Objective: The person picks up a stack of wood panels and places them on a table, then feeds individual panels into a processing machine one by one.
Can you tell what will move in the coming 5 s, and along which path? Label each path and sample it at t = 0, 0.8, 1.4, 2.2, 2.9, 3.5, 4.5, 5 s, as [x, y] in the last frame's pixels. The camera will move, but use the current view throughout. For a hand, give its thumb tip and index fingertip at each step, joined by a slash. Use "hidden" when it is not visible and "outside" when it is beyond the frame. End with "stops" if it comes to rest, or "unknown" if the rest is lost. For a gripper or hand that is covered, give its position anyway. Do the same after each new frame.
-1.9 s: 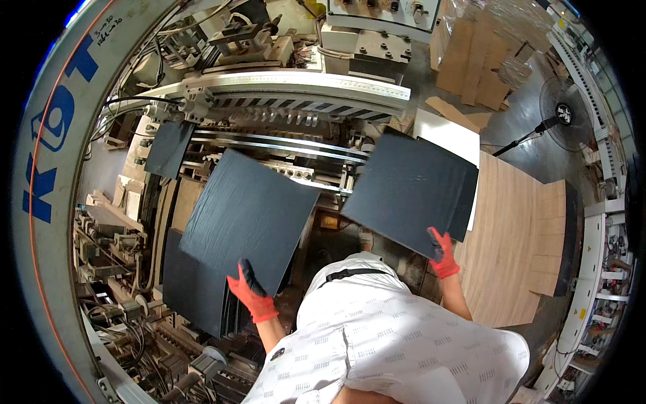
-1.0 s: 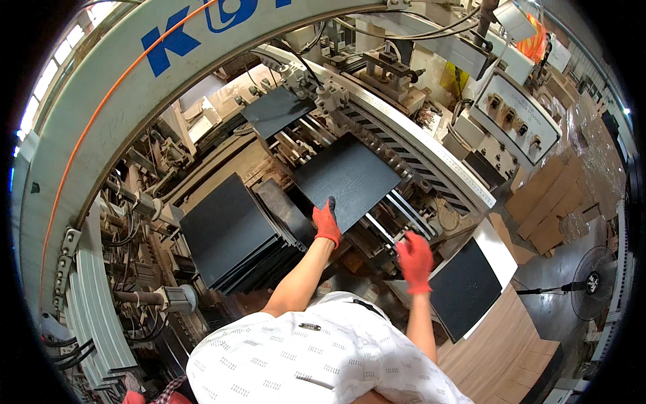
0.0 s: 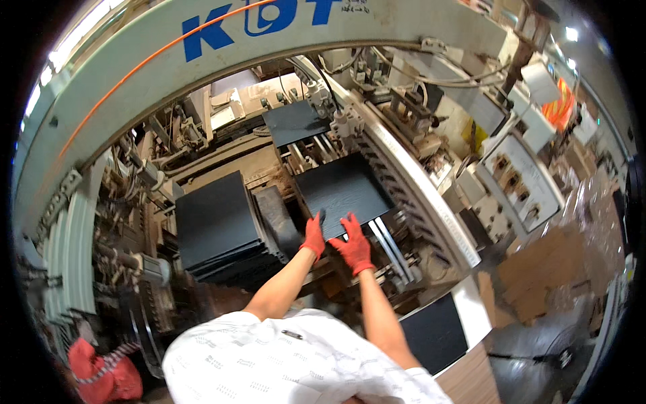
black square wood panel: [342, 193] [339, 195] [345, 196] [348, 195] [348, 195] [348, 195] [393, 307] [417, 343]
black square wood panel: [215, 219] [215, 219] [215, 219] [215, 219] [219, 222] [232, 245] [329, 212] [345, 197]
left hand: [319, 210]/[323, 212] [313, 218]/[320, 215] [329, 219]/[340, 220] [212, 261]/[194, 265] [221, 264]/[220, 266] [223, 268]/[228, 264] [304, 223]/[301, 218] [327, 205]/[323, 205]
right hand: [331, 241]/[344, 220] [327, 240]/[337, 220] [338, 240]/[348, 220] [348, 238]/[355, 220] [350, 237]/[357, 218] [355, 246]/[353, 246] [381, 370]/[393, 358] outside/[396, 400]

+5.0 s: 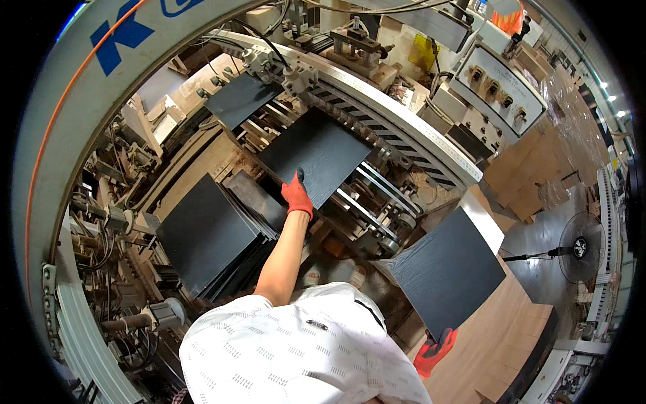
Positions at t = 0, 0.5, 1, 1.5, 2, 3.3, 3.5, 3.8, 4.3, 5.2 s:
black square wood panel: [447, 271] [466, 284] [455, 268] [453, 260] [457, 250] stops
black square wood panel: [206, 232] [206, 232] [206, 232] [206, 232] [206, 232] [206, 232] [206, 232] [206, 232] [206, 232] [222, 244]
left hand: [299, 169]/[295, 171] [298, 166]/[305, 165] [300, 170]/[311, 168] [289, 177]/[298, 173] [284, 173]/[294, 168] [317, 192]/[320, 195] [320, 230]/[319, 221] [255, 264]/[234, 262] [224, 272]/[208, 285] [268, 299]/[257, 287]
right hand: [432, 345]/[449, 331] [463, 347]/[468, 336] [461, 312]/[466, 308] [465, 286]/[472, 281] [361, 228]/[363, 211] [365, 217]/[370, 216] [366, 215]/[372, 214] [350, 204]/[359, 199] [319, 199]/[332, 190] [351, 186]/[354, 179]

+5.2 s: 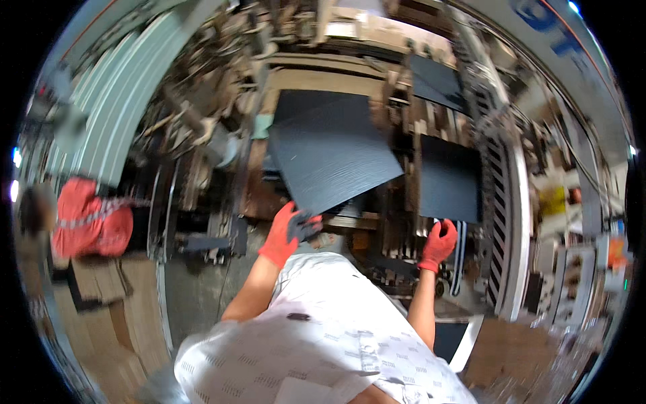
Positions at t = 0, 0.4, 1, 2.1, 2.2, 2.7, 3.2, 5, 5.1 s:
black square wood panel: [450, 179] [453, 181] [438, 232] [421, 368] [414, 378] [423, 360] [429, 345] [435, 347] [435, 347]
black square wood panel: [332, 154] [337, 164] [355, 159] [448, 180] [450, 185] [446, 179] [441, 174] [449, 181] [449, 180]
left hand: [310, 227]/[314, 210] [306, 208]/[309, 201] [316, 180]/[318, 171] [426, 180]/[424, 175] [428, 183]/[427, 179] [419, 165]/[427, 170] [415, 159]/[425, 164] [414, 171]/[418, 175] [413, 170]/[417, 175]
right hand: [440, 223]/[447, 222] [433, 209]/[426, 207] [426, 266]/[427, 260] [372, 391]/[380, 392] [366, 398]/[374, 397] [401, 394]/[402, 393] [415, 371]/[416, 380] [441, 207]/[436, 212] [441, 207]/[436, 211]

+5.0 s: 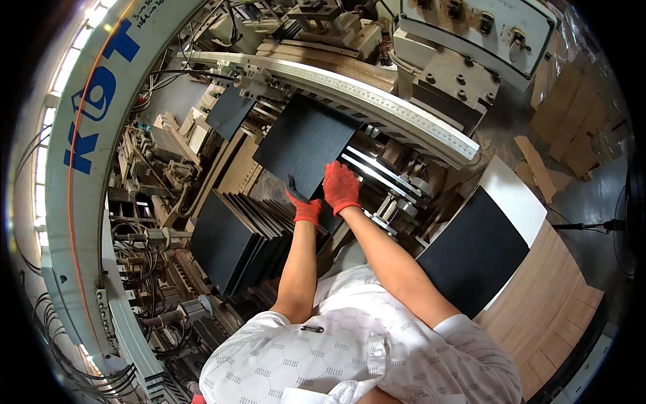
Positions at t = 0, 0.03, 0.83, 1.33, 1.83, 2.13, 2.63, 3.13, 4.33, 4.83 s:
black square wood panel: [221, 240] [221, 240] [221, 240] [221, 240] [221, 240] [221, 240] [221, 240] [221, 240] [218, 249] [241, 253]
left hand: [289, 174]/[300, 167] [288, 174]/[299, 168] [299, 185]/[281, 182] [131, 306]/[167, 286] [173, 341]/[157, 301] [236, 265]/[230, 249] [243, 276]/[229, 283] [237, 280]/[231, 288] [261, 290]/[258, 286] [248, 283]/[251, 276]
right hand: [328, 165]/[335, 169] [327, 165]/[334, 169] [332, 167]/[339, 171] [339, 161]/[347, 168] [343, 160]/[352, 166] [342, 160]/[352, 166] [347, 159]/[356, 163] [346, 156]/[357, 161] [343, 157]/[352, 163] [337, 176]/[343, 176]

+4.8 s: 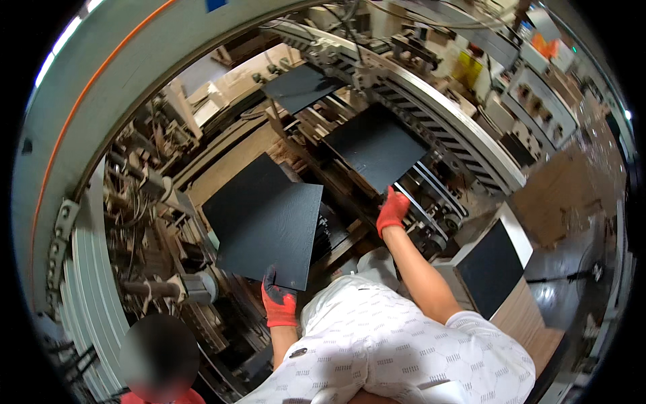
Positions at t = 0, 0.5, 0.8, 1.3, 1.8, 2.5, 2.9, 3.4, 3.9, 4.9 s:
black square wood panel: [376, 146] [396, 181] [454, 243] [491, 267] [497, 254] stops
black square wood panel: [273, 233] [264, 228] [316, 212] [376, 184] [368, 168] [362, 147] [372, 147] stops
left hand: [270, 271]/[273, 264] [264, 270]/[263, 265] [295, 245]/[295, 238] [353, 207]/[349, 205] [353, 185]/[348, 187] [342, 165]/[340, 166] [343, 162]/[354, 160] [345, 159]/[361, 155] [344, 159]/[358, 155] [366, 195]/[355, 189]
right hand: [386, 185]/[387, 187] [409, 235]/[411, 216] [456, 312]/[467, 292] [483, 326]/[491, 318] [453, 246]/[457, 244] [406, 215]/[404, 206] [399, 213]/[401, 206] [400, 213]/[402, 206] [403, 212]/[404, 202] [405, 211]/[404, 200]

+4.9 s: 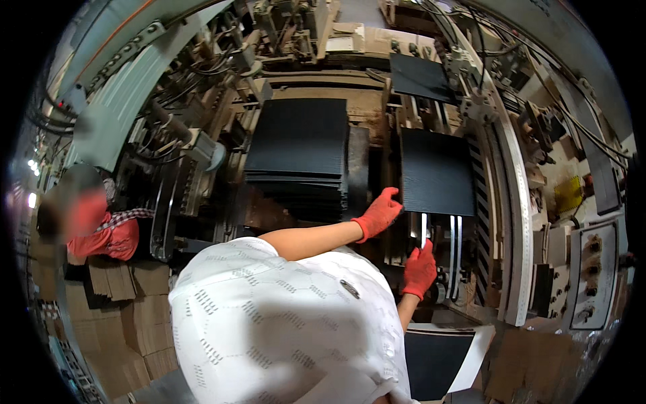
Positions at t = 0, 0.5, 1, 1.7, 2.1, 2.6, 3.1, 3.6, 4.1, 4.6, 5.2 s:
black square wood panel: [437, 172] [437, 172] [437, 172] [437, 172] [437, 172] [437, 172] [427, 224] [414, 357] [424, 363] stops
black square wood panel: [298, 136] [298, 136] [300, 138] [315, 160] [319, 164] [317, 165] [337, 170] [419, 212] [425, 197] [431, 172] [434, 176]
left hand: [401, 206]/[398, 194] [278, 166]/[253, 165] [271, 166]/[256, 168] [300, 204]/[300, 201] [295, 207]/[297, 189] [300, 196]/[299, 180] [299, 179]/[304, 173] [382, 196]/[387, 192] [404, 198]/[402, 190] [410, 174]/[406, 169] [407, 168]/[417, 180]
right hand: [417, 250]/[425, 242] [420, 250]/[429, 241] [421, 250]/[430, 241] [420, 252]/[430, 241] [421, 252]/[430, 243] [422, 211]/[412, 206] [396, 266]/[406, 263] [345, 382]/[369, 384] [417, 367]/[412, 373] [408, 202]/[422, 218] [412, 202]/[423, 222]

